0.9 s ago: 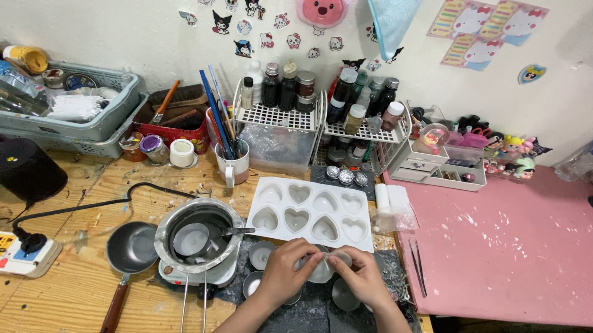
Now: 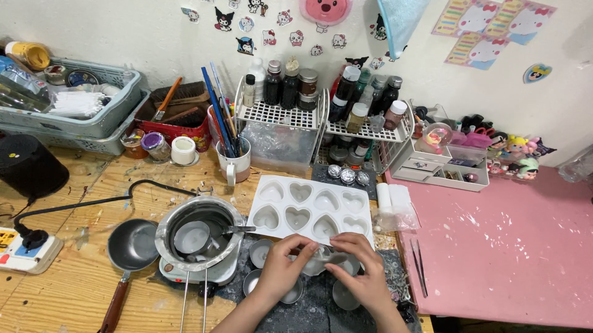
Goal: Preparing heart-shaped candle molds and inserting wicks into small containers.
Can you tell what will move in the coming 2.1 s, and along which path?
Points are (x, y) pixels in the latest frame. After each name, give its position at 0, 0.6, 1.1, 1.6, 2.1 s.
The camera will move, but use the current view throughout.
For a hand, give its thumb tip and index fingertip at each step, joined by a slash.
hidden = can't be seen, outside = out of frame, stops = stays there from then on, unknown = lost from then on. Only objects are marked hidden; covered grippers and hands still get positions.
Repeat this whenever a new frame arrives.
left hand: (315, 247)/(316, 246) (317, 248)/(316, 247) (313, 245)/(314, 248) (307, 241)/(311, 247) (302, 239)/(308, 247)
right hand: (326, 267)/(331, 243) (333, 255)/(333, 251) (349, 247)/(345, 245) (402, 252)/(400, 255) (395, 267)/(398, 265)

